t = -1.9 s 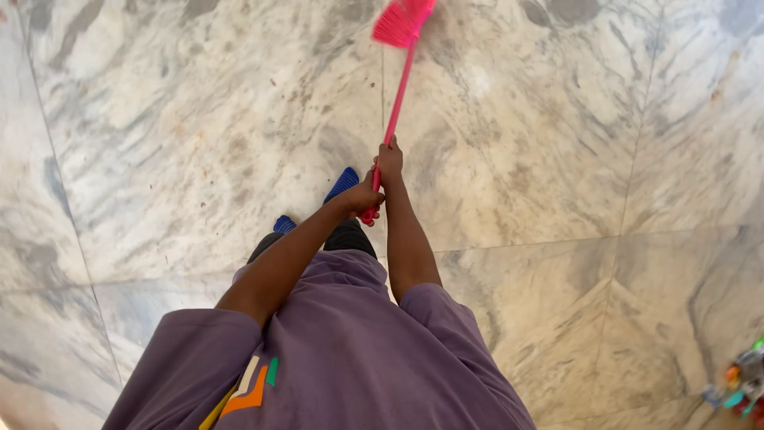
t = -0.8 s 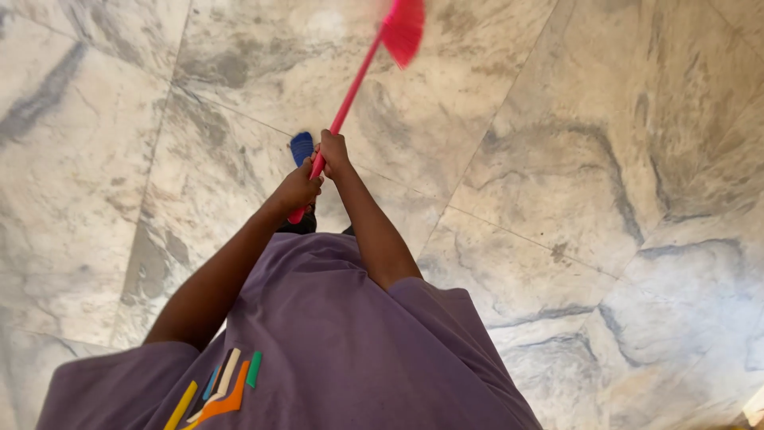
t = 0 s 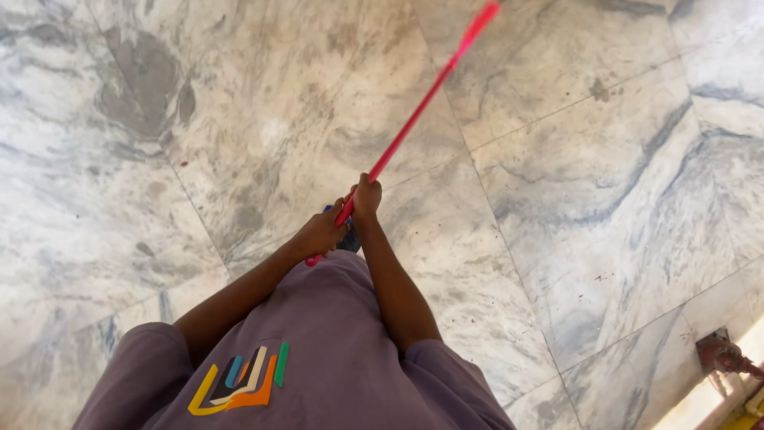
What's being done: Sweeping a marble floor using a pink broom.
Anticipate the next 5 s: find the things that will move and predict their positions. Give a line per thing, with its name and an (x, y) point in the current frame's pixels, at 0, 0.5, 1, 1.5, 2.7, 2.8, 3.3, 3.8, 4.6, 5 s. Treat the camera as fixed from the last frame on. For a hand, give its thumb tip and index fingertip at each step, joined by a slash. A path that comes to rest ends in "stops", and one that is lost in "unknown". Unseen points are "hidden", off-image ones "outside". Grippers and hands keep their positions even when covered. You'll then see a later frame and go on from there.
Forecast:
pink broom: (403, 131) (407, 267) (242, 211) (292, 146) (335, 32) (362, 9) (480, 94) (411, 27) (539, 69) (448, 60)
left hand: (346, 228)/(342, 197) (354, 308)/(359, 297) (221, 280)/(220, 283) (248, 231)/(248, 219) (341, 140)/(341, 140) (360, 121)/(356, 123) (422, 114)/(416, 117) (398, 80)/(392, 87) (484, 91)/(477, 95) (413, 104)/(407, 108)
right hand: (362, 172)/(358, 182) (381, 265)/(371, 270) (228, 232)/(226, 241) (280, 173)/(277, 183) (331, 67)/(329, 86) (353, 48)/(348, 65) (449, 109)/(439, 118) (382, 58)/(382, 65) (494, 90)/(486, 97) (416, 80)/(412, 88)

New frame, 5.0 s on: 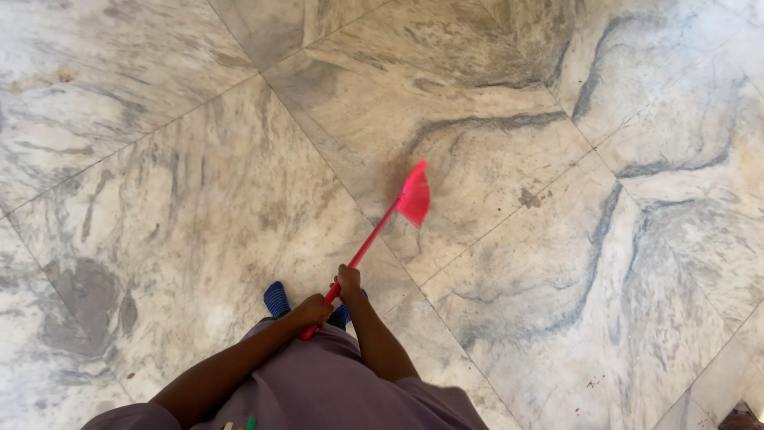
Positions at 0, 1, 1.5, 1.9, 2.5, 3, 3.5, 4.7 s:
pink broom: (364, 247) (474, 251) (397, 173) (406, 112) (494, 150) (372, 101) (491, 78) outside
left hand: (333, 311)/(327, 315) (425, 290)/(420, 285) (388, 221)/(382, 220) (407, 171)/(402, 171) (471, 196)/(466, 197) (412, 168)/(408, 171) (471, 153)/(469, 156) (379, 34)/(376, 34)
right hand: (340, 265)/(338, 272) (444, 256)/(439, 262) (378, 189)/(378, 195) (389, 140)/(391, 148) (465, 172)/(464, 177) (369, 145)/(373, 152) (461, 125)/(463, 131) (347, 19)/(351, 30)

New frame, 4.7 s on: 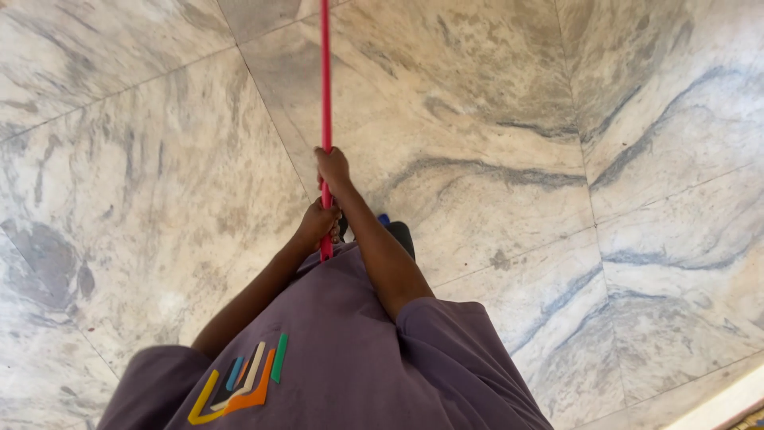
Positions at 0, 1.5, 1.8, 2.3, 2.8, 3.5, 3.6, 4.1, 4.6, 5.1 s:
pink broom: (326, 105) outside outside outside outside outside outside outside outside outside
left hand: (338, 206)/(335, 204) (387, 1)/(378, 0) outside outside outside outside outside outside outside outside
right hand: (315, 144)/(318, 155) outside outside outside outside outside outside outside outside outside

